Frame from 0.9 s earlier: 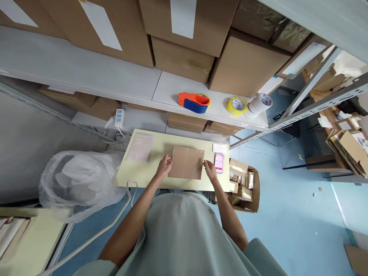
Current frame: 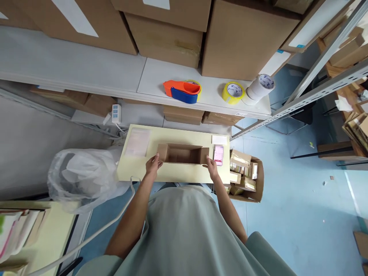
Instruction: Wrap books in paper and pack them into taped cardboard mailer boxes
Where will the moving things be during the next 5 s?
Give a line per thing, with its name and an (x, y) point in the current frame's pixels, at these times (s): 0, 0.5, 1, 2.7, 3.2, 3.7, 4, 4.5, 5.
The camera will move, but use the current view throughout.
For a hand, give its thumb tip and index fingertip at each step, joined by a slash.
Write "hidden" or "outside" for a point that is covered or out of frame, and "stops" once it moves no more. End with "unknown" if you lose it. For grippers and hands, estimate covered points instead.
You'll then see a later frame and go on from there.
white paper-wrapped book: (137, 143) (137, 143) (137, 143) (137, 143) (137, 143) (139, 143) (139, 143) (137, 132) (182, 147)
left hand: (158, 152)/(160, 155) (161, 150)/(160, 148) (176, 167)/(165, 153) (170, 165)/(166, 149) (140, 144)/(129, 139) (141, 143)/(130, 143) (138, 145)/(132, 143) (132, 137)/(127, 131) (170, 148)/(174, 143)
right hand: (207, 155)/(203, 163) (200, 151)/(201, 146) (195, 141)/(197, 143) unknown

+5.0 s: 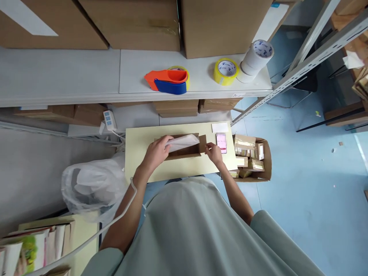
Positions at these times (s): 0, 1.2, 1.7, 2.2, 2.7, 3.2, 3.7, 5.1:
white paper-wrapped book: (181, 143) (185, 151) (181, 147) stops
left hand: (169, 145)/(173, 140) (178, 154)/(182, 147) (169, 158)/(154, 147) (179, 162)/(166, 145) (173, 151)/(164, 137) (169, 153)/(167, 146) (169, 151)/(168, 146) (172, 149)/(168, 147)
right hand: (205, 146)/(204, 147) (207, 150)/(206, 151) (202, 150)/(202, 148) (189, 158)/(192, 149) (195, 148)/(194, 148) (198, 150)/(196, 142) (195, 147)/(194, 147) (195, 146)/(194, 144)

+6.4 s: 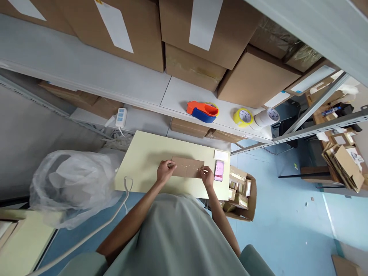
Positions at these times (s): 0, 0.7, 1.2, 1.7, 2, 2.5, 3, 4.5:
orange and blue tape dispenser: (203, 112) (203, 112) (197, 115) (187, 153) (183, 162) (175, 173) (177, 174) (178, 167)
left hand: (175, 165)/(174, 164) (182, 133)/(184, 131) (170, 134)/(171, 130) (151, 155)/(157, 147) (152, 161)/(161, 158) (148, 164)/(154, 168) (150, 163)/(154, 167) (177, 175)/(174, 156)
right hand: (199, 167)/(201, 170) (205, 122)/(210, 118) (191, 122)/(199, 115) (181, 163)/(188, 153) (178, 171)/(184, 163) (171, 183)/(179, 168) (167, 177)/(185, 179) (171, 169)/(187, 170)

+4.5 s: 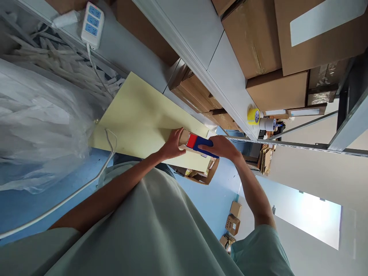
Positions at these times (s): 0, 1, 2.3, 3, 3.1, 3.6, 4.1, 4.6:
orange and blue tape dispenser: (202, 146) (200, 147) (202, 149) (214, 152) (219, 154) (209, 153) (203, 152) (211, 150)
left hand: (184, 148)/(185, 129) (184, 145)/(186, 135) (181, 143)/(175, 129) (189, 139)/(172, 131) (189, 139)/(171, 130) (189, 139)/(172, 130) (186, 141)/(176, 137) (182, 141)/(179, 138)
right hand: (197, 146)/(209, 151) (194, 148)/(206, 150) (200, 150)/(200, 147) (212, 153)/(213, 152) (216, 155)/(218, 155) (207, 153)/(208, 151) (202, 155)/(201, 154) (212, 146)/(204, 152)

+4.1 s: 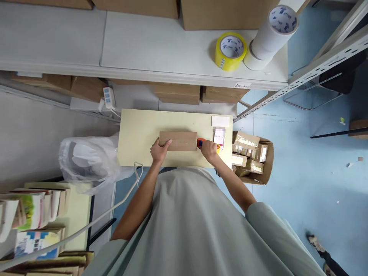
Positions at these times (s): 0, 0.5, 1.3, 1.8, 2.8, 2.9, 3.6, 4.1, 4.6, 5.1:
brown cardboard mailer box: (178, 141) (180, 144) (148, 138) (147, 137) (146, 136) (146, 136) (145, 139) stops
orange and blue tape dispenser: (204, 144) (203, 138) (167, 149) (173, 158) (179, 148) (179, 148) (176, 152) (173, 151) (174, 142) (174, 124)
left hand: (171, 139)/(165, 139) (162, 142)/(166, 139) (129, 154)/(127, 144) (149, 142)/(152, 133) (160, 143)/(160, 133) (159, 143)/(160, 133) (158, 137)/(161, 130) (158, 140)/(162, 132) stops
right hand: (204, 148)/(205, 147) (199, 134)/(201, 144) (164, 154)/(173, 150) (171, 164)/(177, 158) (176, 155)/(181, 148) (176, 154)/(180, 147) (175, 156)/(176, 151) (174, 154)/(173, 152) (176, 144)/(174, 141) (174, 126)/(174, 122)

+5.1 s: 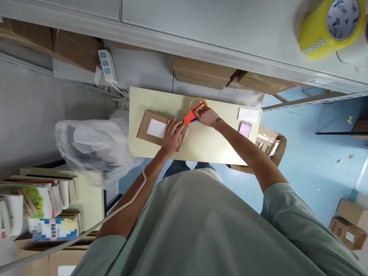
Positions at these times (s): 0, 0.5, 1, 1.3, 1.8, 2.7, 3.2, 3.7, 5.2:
brown cardboard mailer box: (162, 130) (158, 131) (154, 134) (154, 134) (157, 138) (157, 135) (158, 135) (158, 134) (162, 135)
orange and blue tape dispenser: (195, 113) (193, 134) (178, 144) (200, 129) (195, 133) (208, 136) (198, 127) (190, 126) (224, 13)
left hand: (180, 133)/(186, 124) (171, 131)/(171, 119) (175, 132)/(177, 123) (175, 132)/(178, 125) (180, 142)/(182, 135) (181, 148)/(183, 138) (181, 148)/(183, 138) (182, 148)/(185, 139) (154, 117)/(150, 108)
right hand: (196, 116)/(195, 110) (193, 139)/(193, 133) (177, 151)/(175, 150) (197, 136)/(201, 130) (194, 139)/(196, 132) (207, 143)/(207, 136) (197, 136)/(200, 128) (187, 135)/(189, 132) (188, 135)/(190, 137)

